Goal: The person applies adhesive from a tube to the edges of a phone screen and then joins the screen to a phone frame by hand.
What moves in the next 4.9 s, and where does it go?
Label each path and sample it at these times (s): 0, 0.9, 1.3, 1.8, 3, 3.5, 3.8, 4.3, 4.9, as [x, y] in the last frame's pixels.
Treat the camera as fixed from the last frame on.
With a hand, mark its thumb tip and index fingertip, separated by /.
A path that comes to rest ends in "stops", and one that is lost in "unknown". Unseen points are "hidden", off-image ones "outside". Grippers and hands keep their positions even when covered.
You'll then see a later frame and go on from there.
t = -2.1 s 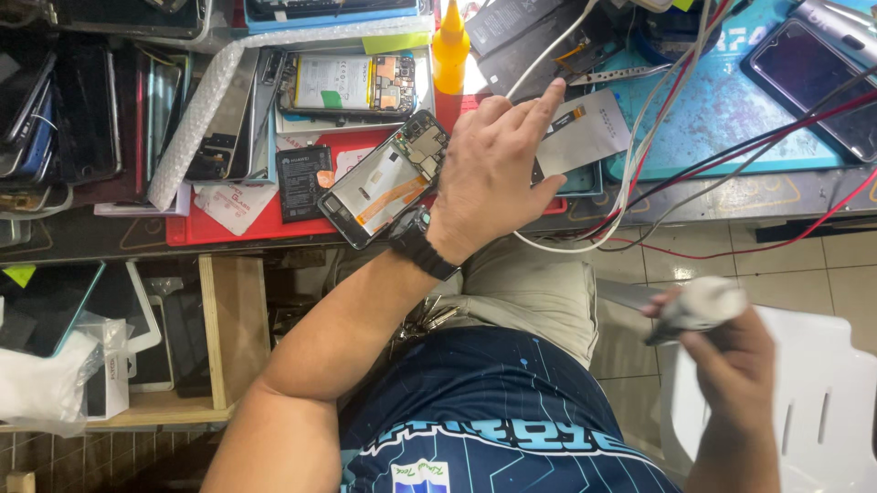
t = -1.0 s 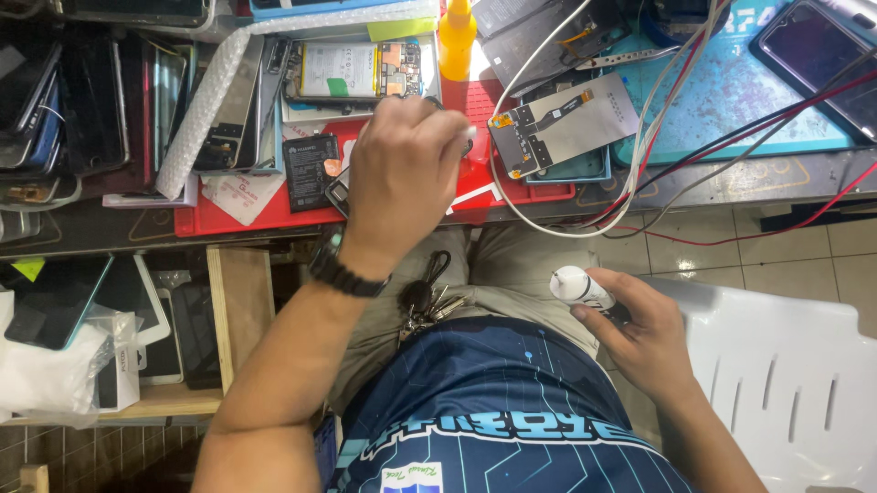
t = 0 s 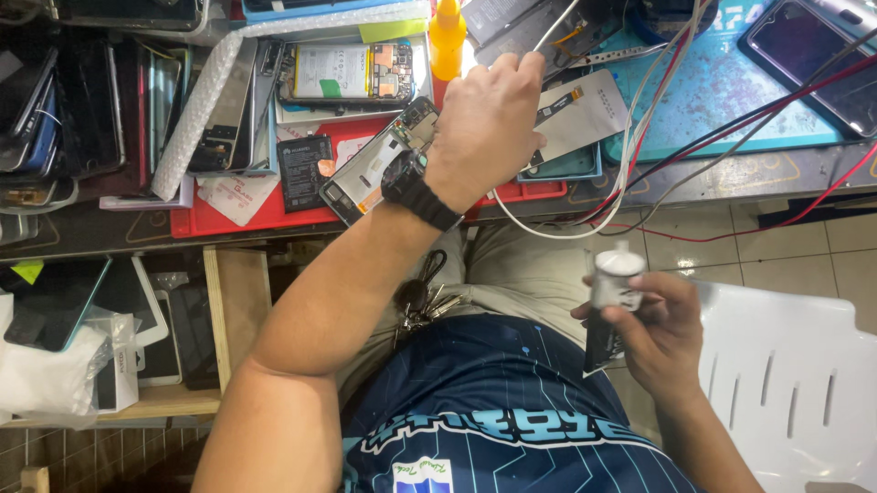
black and white adhesive tube: [610, 310] [706, 344] [646, 336] [630, 360] [622, 362] [621, 363] stops
phone screen with flex cable: [570, 116] [563, 121] [473, 206] [443, 217] [454, 225] stops
left hand: [542, 140]/[531, 81] [539, 194]/[533, 154] [496, 257]/[486, 199] [478, 272]/[463, 207] [489, 277]/[476, 216] stops
right hand: [607, 312]/[635, 276] [671, 356]/[696, 294] [588, 333]/[631, 286] [563, 345]/[601, 304] [554, 337]/[584, 310] stops

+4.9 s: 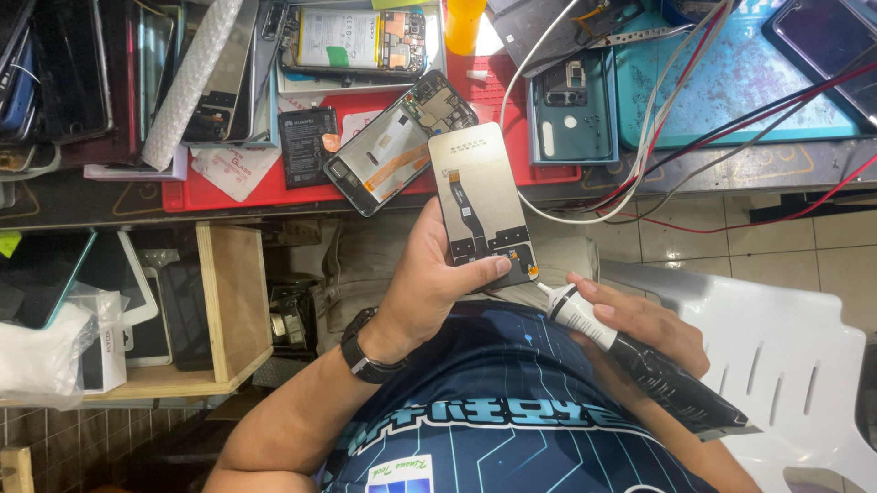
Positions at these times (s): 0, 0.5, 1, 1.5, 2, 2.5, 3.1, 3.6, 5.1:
black and white adhesive tube: [632, 353] [637, 354] [639, 355] [638, 354] [637, 353] [636, 353] [638, 351] [642, 348] [655, 344]
phone screen with flex cable: [481, 207] [483, 208] [483, 208] [484, 208] [486, 212] [486, 211] [494, 220] [499, 226] [515, 246]
left hand: [505, 263]/[491, 200] [505, 266]/[494, 199] [506, 268]/[492, 199] [505, 269]/[493, 199] [505, 275]/[495, 202] [506, 279]/[498, 207] [509, 290]/[504, 212] [515, 299]/[509, 219] [522, 314]/[527, 234]
right hand: [564, 325]/[596, 302] [568, 324]/[603, 303] [570, 324]/[601, 303] [570, 326]/[599, 305] [572, 325]/[597, 304] [570, 322]/[600, 303] [574, 322]/[601, 301] [577, 318]/[604, 299] [592, 311]/[616, 293]

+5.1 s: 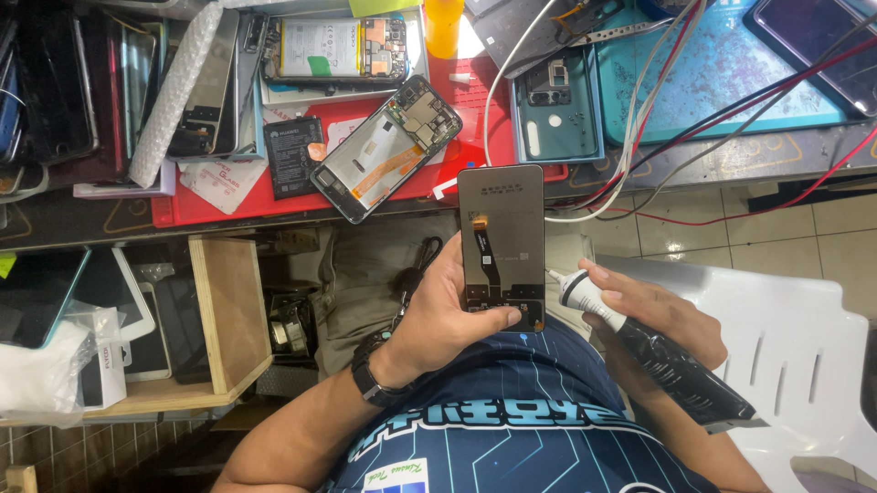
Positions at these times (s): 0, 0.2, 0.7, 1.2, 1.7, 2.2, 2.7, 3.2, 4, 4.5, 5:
black and white adhesive tube: [644, 340] [645, 340] [652, 337] [657, 335] [663, 333] [669, 331] [674, 331] [681, 327] [687, 328] [694, 324] [704, 320]
phone screen with flex cable: [503, 246] [504, 249] [509, 256] [514, 260] [519, 264] [521, 266] [525, 269] [527, 275] [529, 279] stops
left hand: [513, 314]/[514, 234] [514, 315]/[517, 239] [518, 322]/[523, 241] [522, 328]/[524, 243] [523, 332]/[527, 247] [526, 336]/[528, 245] [527, 337]/[533, 250] [526, 342]/[534, 256] [529, 345]/[536, 256] [529, 346]/[535, 261] [528, 347]/[538, 268]
right hand: [581, 308]/[603, 289] [584, 308]/[605, 290] [588, 305]/[611, 288] [593, 300]/[619, 285] [598, 296]/[624, 280] [602, 292]/[632, 276] [610, 288]/[638, 275] [616, 283]/[649, 272] [619, 284]/[654, 270] [625, 280]/[660, 267] [632, 274]/[667, 261]

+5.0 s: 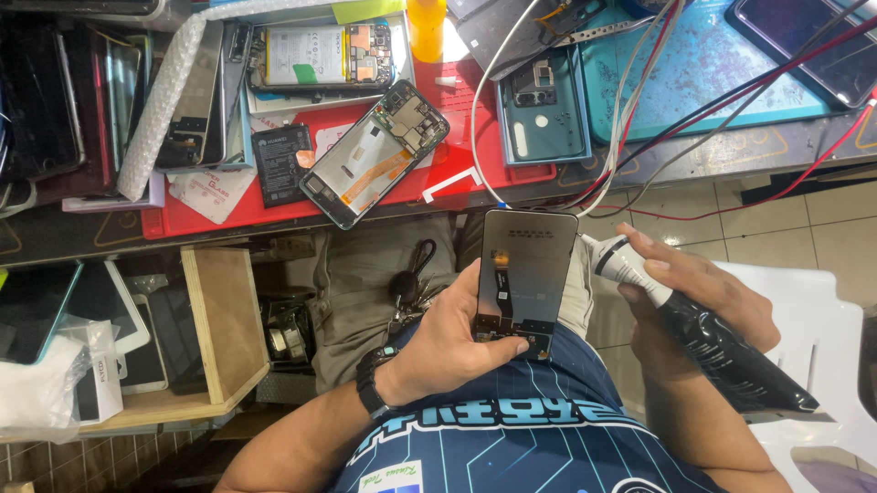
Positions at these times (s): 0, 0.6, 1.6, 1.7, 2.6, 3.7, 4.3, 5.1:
black and white adhesive tube: [689, 314] [702, 312] [708, 317] [708, 316] [767, 349] [723, 342] [688, 318] [674, 321]
phone screen with flex cable: [523, 282] [526, 284] [526, 288] [526, 288] [502, 221] [479, 207] [483, 244] [493, 267]
left hand: [521, 346]/[528, 267] [521, 343]/[524, 271] [518, 340]/[519, 273] [517, 339]/[519, 272] [500, 286]/[483, 202] [487, 277]/[463, 194] [488, 272]/[489, 222] [490, 280]/[494, 256]
right hand: [618, 271]/[652, 257] [630, 265]/[663, 252] [633, 274]/[670, 256] [636, 278]/[679, 259] [749, 302]/[703, 253] [667, 314]/[716, 276] [633, 294]/[673, 261] [603, 303]/[643, 265]

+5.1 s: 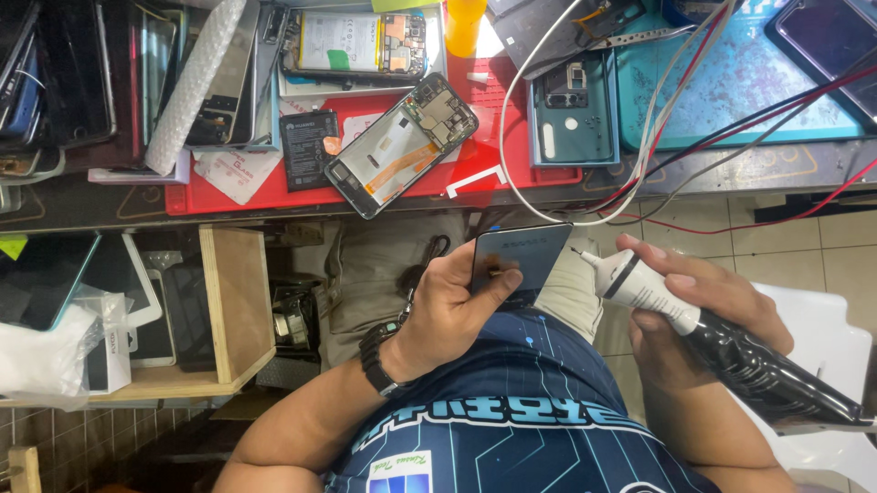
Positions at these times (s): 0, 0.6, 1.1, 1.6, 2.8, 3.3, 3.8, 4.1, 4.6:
black and white adhesive tube: [710, 331] [717, 344] [778, 392] [768, 385] [750, 329] [740, 324] [752, 341] [757, 348] [707, 302]
phone screen with flex cable: [518, 264] [522, 268] [514, 229] [513, 232] [535, 255] [534, 257] [537, 251] [527, 238] [533, 240]
left hand: [514, 278]/[520, 254] [516, 280]/[520, 265] [511, 250]/[513, 206] [509, 253]/[512, 207] [527, 272]/[537, 233] [526, 273]/[539, 231] [526, 274]/[536, 226] [523, 259]/[526, 204] [530, 261]/[536, 200]
right hand: [635, 309]/[680, 272] [651, 325]/[693, 290] [730, 376]/[777, 332] [716, 366]/[768, 325] [673, 301]/[739, 264] [652, 298]/[711, 261] [679, 316]/[736, 276] [701, 326]/[754, 286] [634, 275]/[694, 241]

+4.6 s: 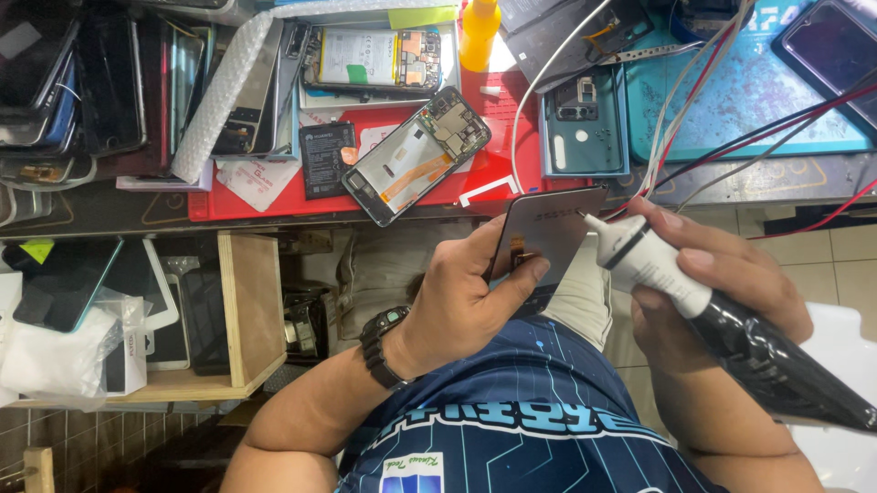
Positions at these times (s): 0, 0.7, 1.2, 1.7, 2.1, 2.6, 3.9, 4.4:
black and white adhesive tube: [714, 308] [711, 298] [705, 293] [692, 295] [680, 297] [670, 304] [662, 278] [654, 280]
phone screen with flex cable: [543, 246] [540, 251] [536, 254] [535, 257] [530, 262] [531, 266] [536, 249] [538, 253]
left hand: [540, 267]/[546, 207] [538, 274]/[543, 219] [534, 273]/[539, 226] [535, 274]/[542, 229] [536, 275]/[544, 227] [540, 278]/[550, 228] [512, 255]/[540, 196] [515, 263]/[544, 202]
right hand: [643, 281]/[701, 248] [634, 270]/[691, 236] [632, 262]/[679, 230] [612, 267]/[663, 236] [601, 268]/[649, 238] [589, 275]/[637, 243] [593, 263]/[632, 227] [581, 267]/[619, 231]

